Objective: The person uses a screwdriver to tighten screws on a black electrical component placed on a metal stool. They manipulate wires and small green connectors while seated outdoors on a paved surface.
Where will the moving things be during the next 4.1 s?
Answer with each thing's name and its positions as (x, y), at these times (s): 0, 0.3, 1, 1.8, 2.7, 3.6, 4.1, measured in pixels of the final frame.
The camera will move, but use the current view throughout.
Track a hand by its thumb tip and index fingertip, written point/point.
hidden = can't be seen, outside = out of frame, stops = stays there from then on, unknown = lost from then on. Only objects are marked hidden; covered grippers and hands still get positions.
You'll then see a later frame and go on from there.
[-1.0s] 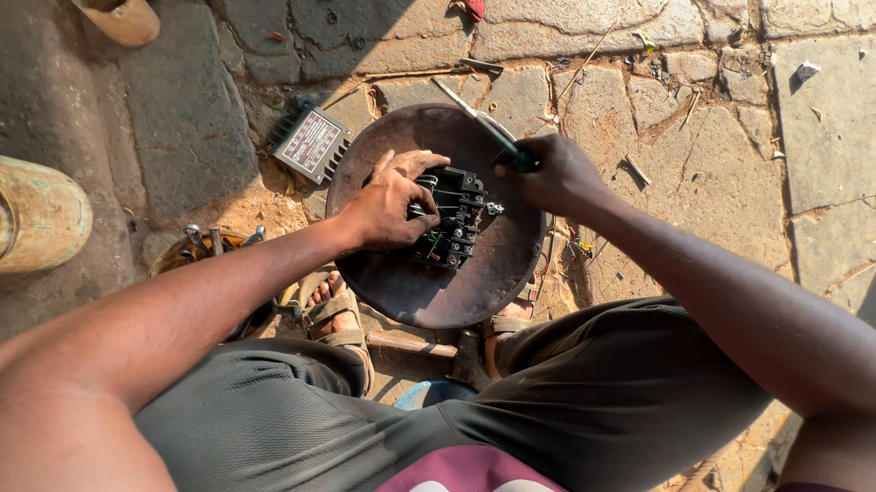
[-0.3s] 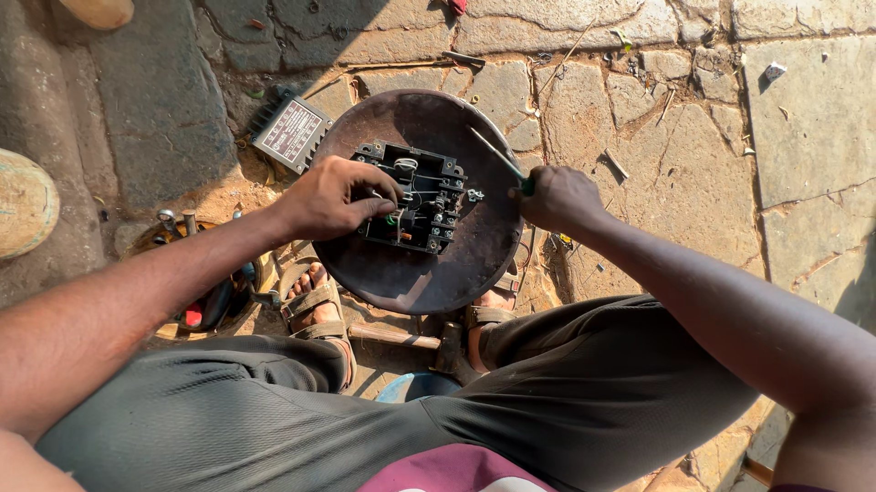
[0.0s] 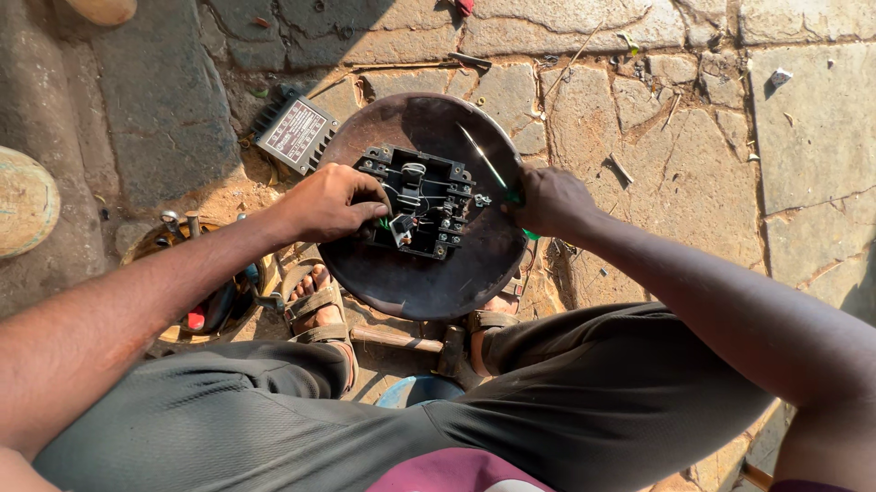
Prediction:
green-handled screwdriver: (501, 183) (477, 191) (478, 178) stops
black electrical component: (416, 202) (420, 203) (437, 210) (430, 214) (424, 212) (419, 209) (432, 202)
left hand: (384, 212)/(386, 206) (384, 212)/(384, 207) (448, 236)/(446, 233) (436, 235)/(435, 235) (428, 236)/(429, 232) (417, 214)/(416, 204) (438, 208)/(437, 199)
right hand: (502, 210)/(523, 189) (468, 206)/(472, 192) (469, 233)/(466, 223) (468, 243)/(457, 220) (452, 248)/(450, 226) (439, 231)/(440, 227) (452, 195)/(455, 200)

